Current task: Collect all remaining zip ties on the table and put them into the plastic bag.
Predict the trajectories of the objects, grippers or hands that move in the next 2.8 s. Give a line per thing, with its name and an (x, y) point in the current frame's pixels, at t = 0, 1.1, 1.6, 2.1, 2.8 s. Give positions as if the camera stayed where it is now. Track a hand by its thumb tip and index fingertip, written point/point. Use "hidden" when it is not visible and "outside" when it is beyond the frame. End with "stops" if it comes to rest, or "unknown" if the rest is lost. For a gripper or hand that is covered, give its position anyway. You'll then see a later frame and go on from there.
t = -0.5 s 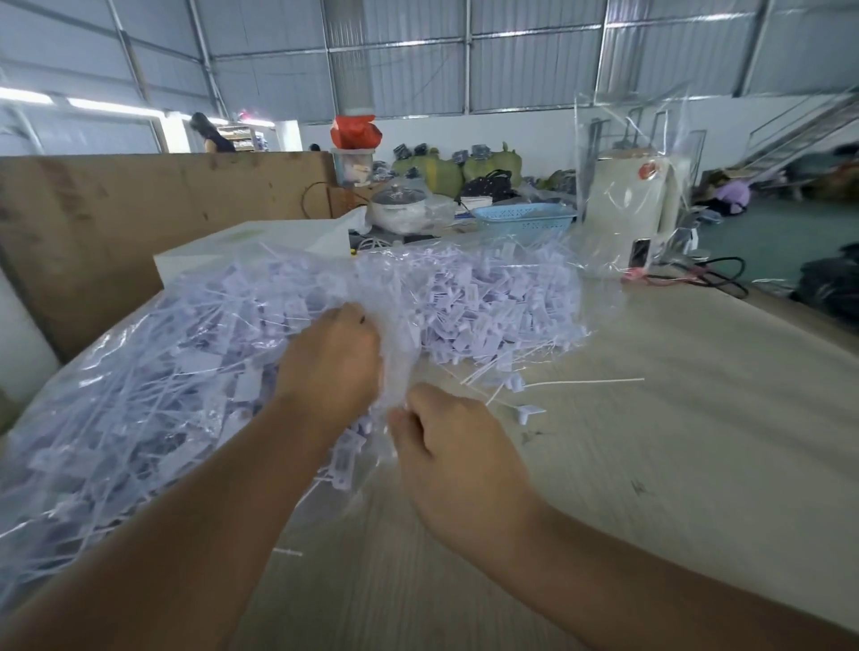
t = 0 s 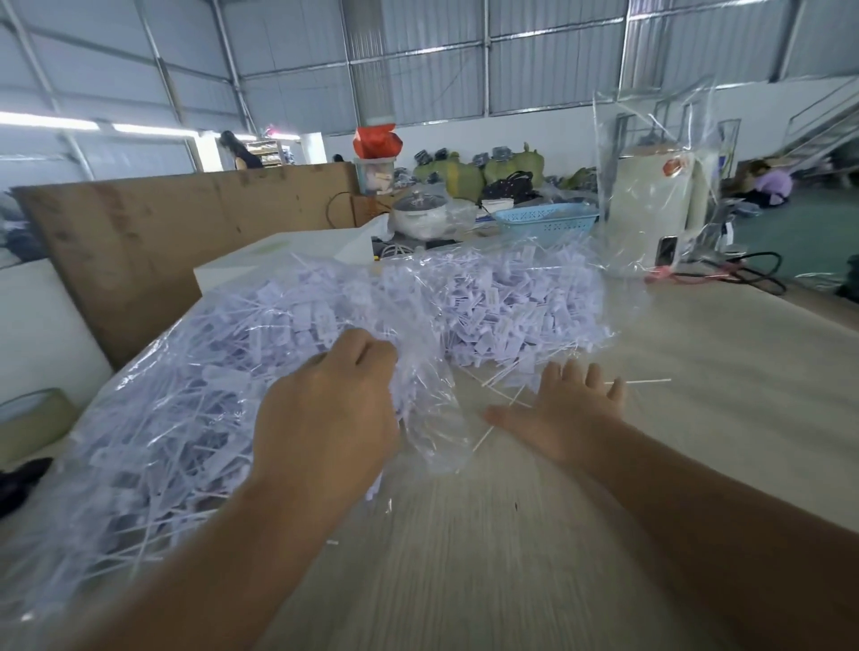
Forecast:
large clear plastic bag of white zip ties: (248, 383) (280, 394) (286, 381) (251, 384) (270, 374)
small bunch of white zip ties: (564, 392) (577, 415) hidden hidden hidden
left hand: (349, 406)/(371, 380) (278, 420)/(258, 370) (148, 347)/(163, 367) (231, 420)/(236, 438) (237, 380)/(232, 393)
right hand: (484, 404)/(552, 366) (588, 417)/(629, 452) unknown

